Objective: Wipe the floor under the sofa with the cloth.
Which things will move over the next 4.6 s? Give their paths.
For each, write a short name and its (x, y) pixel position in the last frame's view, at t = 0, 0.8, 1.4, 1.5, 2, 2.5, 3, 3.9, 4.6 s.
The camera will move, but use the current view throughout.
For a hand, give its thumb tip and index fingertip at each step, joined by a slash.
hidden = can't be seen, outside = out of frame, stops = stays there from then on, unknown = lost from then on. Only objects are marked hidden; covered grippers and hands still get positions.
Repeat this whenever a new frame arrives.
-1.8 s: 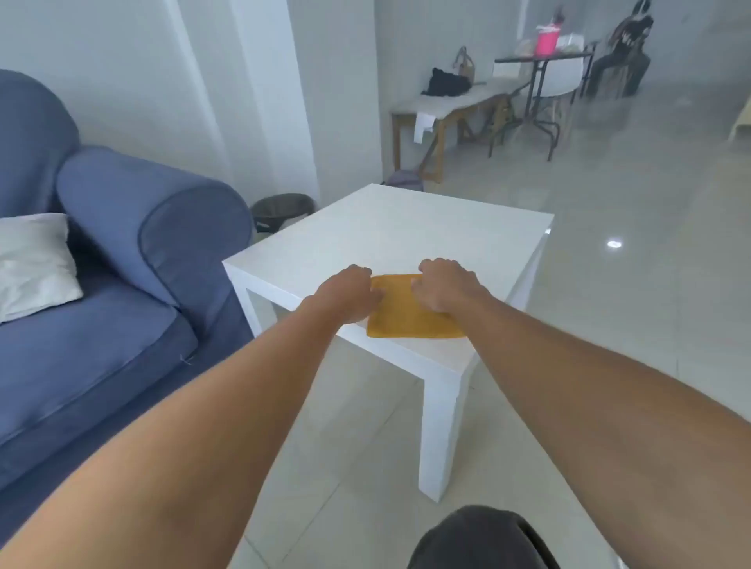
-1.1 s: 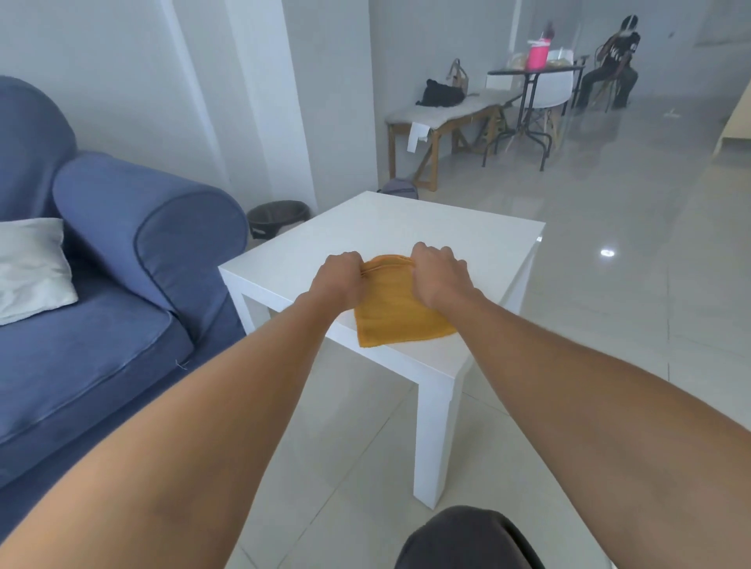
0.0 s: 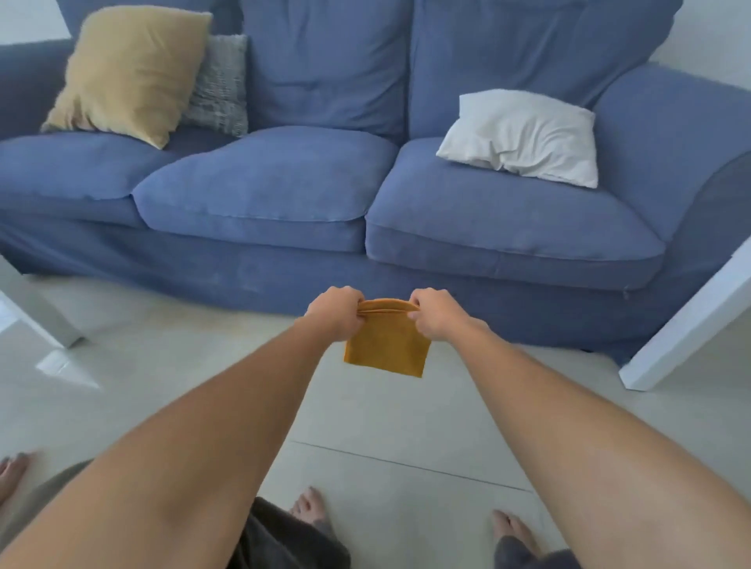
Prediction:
yellow cloth: (386, 338) (350, 348) (351, 341) (350, 339) (328, 413) (358, 341) (361, 416) (427, 421) (426, 351)
left hand: (358, 314)/(359, 315) (308, 367)/(322, 342) (375, 340)/(374, 327) (375, 335)/(373, 325) (353, 420)/(353, 396) (381, 340)/(378, 326) (385, 427)/(387, 403) (453, 440)/(456, 417) (452, 355)/(446, 339)
right hand: (407, 311)/(409, 315) (360, 375)/(367, 356) (388, 396)/(398, 376) (388, 395)/(399, 375) (409, 400)/(417, 383) (412, 403)/(420, 382) (462, 418)/(472, 400) (497, 425)/(505, 411) (506, 442)/(519, 423)

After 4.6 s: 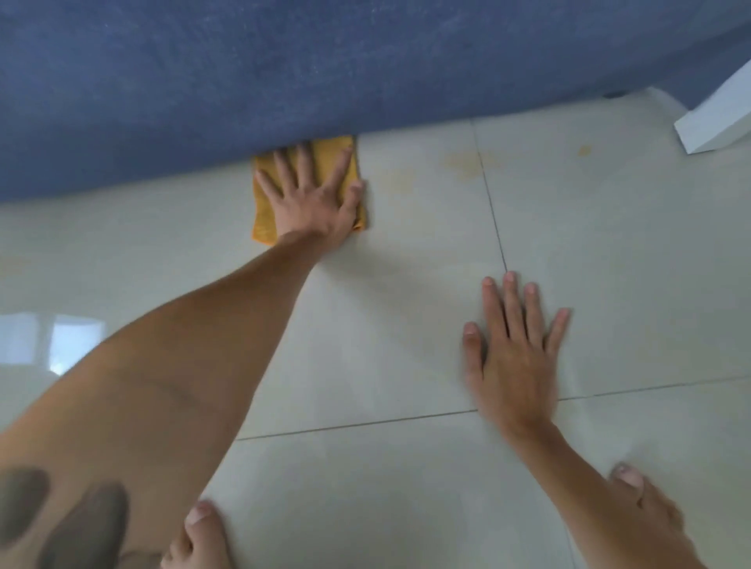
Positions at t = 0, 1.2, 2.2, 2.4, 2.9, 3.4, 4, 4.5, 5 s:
yellow cloth: (307, 190) (422, 159) (365, 176) (495, 163) (418, 250) (590, 163) (434, 340) (145, 308) (473, 317)
left hand: (358, 183)/(343, 151) (478, 161)/(468, 127) (417, 168)/(399, 137) (553, 173)/(543, 138) (458, 274)/(466, 231) (653, 181)/(651, 144) (485, 365)/(493, 316) (196, 288)/(172, 254) (532, 336)/(526, 286)
right hand: (479, 326)/(499, 283) (536, 326)/(551, 287) (597, 319)/(626, 285) (600, 317)/(627, 284) (644, 283)/(661, 258) (667, 275)/(683, 251) (529, 316)/(542, 283) (477, 327)/(497, 289) (587, 324)/(592, 288)

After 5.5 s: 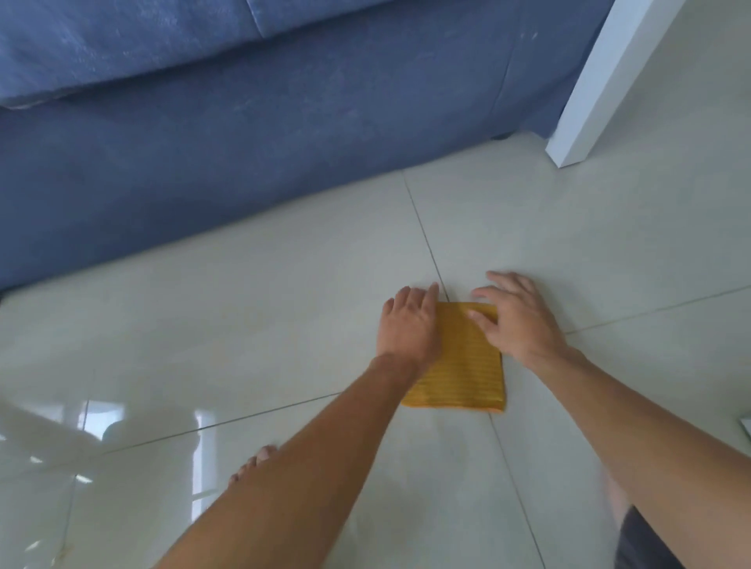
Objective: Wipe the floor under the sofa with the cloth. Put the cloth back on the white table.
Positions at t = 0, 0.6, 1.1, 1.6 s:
yellow cloth: (454, 355) (475, 360) outside hidden
left hand: (427, 321)/(432, 281) (424, 313)/(446, 306) unknown
right hand: (471, 313)/(475, 295) (530, 323)/(513, 315) unknown

